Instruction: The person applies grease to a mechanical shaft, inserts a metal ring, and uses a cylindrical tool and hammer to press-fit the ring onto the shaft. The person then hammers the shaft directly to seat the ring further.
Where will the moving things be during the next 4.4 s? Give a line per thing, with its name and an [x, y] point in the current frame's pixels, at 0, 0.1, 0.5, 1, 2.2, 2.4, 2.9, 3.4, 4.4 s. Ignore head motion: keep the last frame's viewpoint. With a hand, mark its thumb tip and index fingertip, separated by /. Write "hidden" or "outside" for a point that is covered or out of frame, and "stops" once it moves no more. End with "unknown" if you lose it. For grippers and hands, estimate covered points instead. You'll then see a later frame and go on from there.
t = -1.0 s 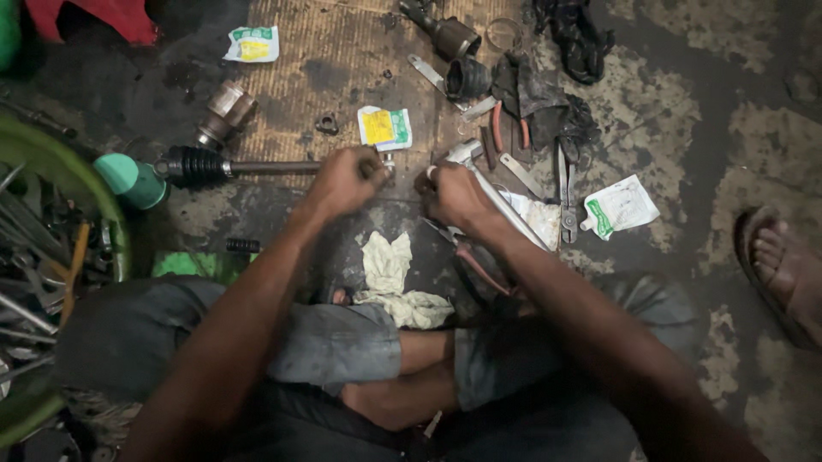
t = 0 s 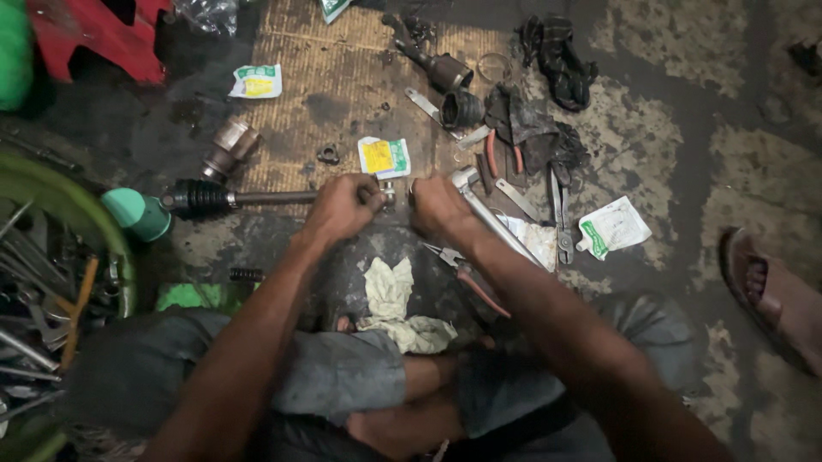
cylindrical metal joint housing with stub shaft: [446, 71] [446, 71] [446, 71] [447, 59] [412, 251] [395, 243] [408, 229] [403, 233] hidden
white grease packet: [516, 231] [516, 231] [516, 231] [516, 231] [516, 231] [516, 231] [516, 231] [516, 231] [416, 227]
left hand: [379, 201]/[376, 195] [380, 197]/[375, 191] [376, 181]/[368, 175] [368, 162]/[362, 159] [393, 268]/[404, 228] [380, 256]/[388, 225] [398, 240]/[387, 204] [387, 224]/[378, 208] [408, 196]/[406, 189]
right hand: [419, 212]/[420, 206] [419, 205]/[420, 199] [422, 186]/[427, 178] [442, 76]/[471, 61] [413, 260]/[422, 234] [476, 199]/[485, 194] [524, 212]/[530, 207] [524, 218]/[524, 215] [431, 212]/[427, 215]

